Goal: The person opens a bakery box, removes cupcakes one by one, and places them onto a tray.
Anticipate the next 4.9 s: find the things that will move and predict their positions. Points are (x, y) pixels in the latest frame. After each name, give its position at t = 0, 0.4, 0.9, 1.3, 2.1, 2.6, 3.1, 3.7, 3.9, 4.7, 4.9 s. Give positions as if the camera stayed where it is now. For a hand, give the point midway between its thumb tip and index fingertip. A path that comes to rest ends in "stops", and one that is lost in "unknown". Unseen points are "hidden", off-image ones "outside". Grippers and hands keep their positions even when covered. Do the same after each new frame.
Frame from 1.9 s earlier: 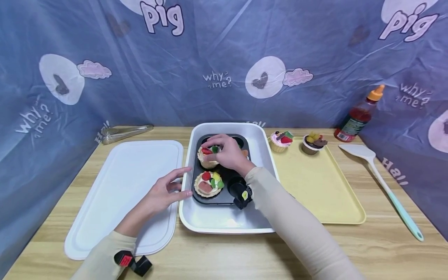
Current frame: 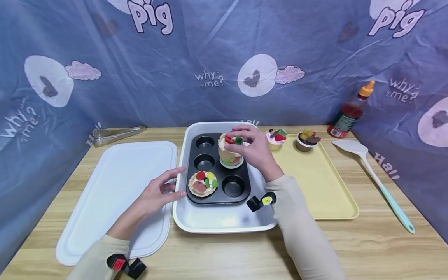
cream cupcake with strawberry and dark green leaf: (229, 146) (244, 139) (276, 134) (285, 139) (284, 158) stops
right hand: (230, 140) (247, 133) (280, 125) (287, 133) (283, 153) (282, 156) (282, 155) (282, 144) (279, 138) (237, 148) (237, 148)

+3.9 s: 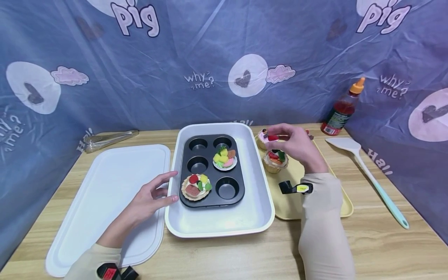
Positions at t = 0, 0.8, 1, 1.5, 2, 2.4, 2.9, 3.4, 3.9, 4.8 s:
brown cupcake with yellow and green fruit topping: (225, 159) (225, 159) (225, 159) (224, 160) (224, 159) (224, 159) (224, 160) (223, 161) (221, 160) (237, 146)
right hand: (271, 138) (229, 149) (230, 150) (228, 155) (228, 156) (227, 156) (227, 158) (227, 160) (226, 160) (243, 146)

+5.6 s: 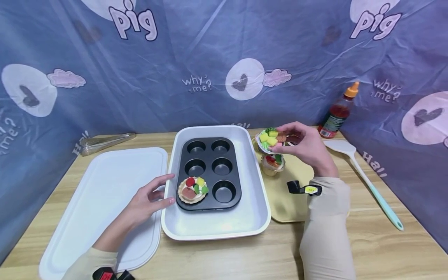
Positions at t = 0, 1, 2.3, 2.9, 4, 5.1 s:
brown cupcake with yellow and green fruit topping: (271, 141) (296, 148) (307, 161) stops
right hand: (281, 140) (308, 147) (317, 161) (315, 162) (313, 136) (223, 147)

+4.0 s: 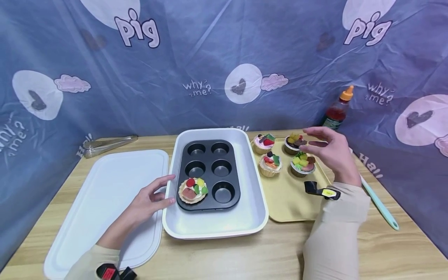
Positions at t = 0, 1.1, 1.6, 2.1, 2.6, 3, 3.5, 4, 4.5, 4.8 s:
right hand: (309, 138) (222, 148) (203, 165) (194, 178) (194, 187) (193, 193) stops

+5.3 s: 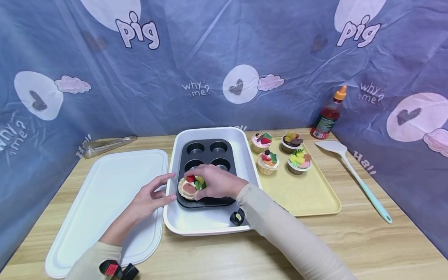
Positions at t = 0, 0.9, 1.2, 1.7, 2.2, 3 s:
cream cupcake with red berry and brown wafer: (192, 187) (195, 174) (204, 166) (236, 161) (268, 163) (283, 186)
right hand: (191, 189) (194, 175) (204, 167) (236, 161) (268, 163) (282, 189)

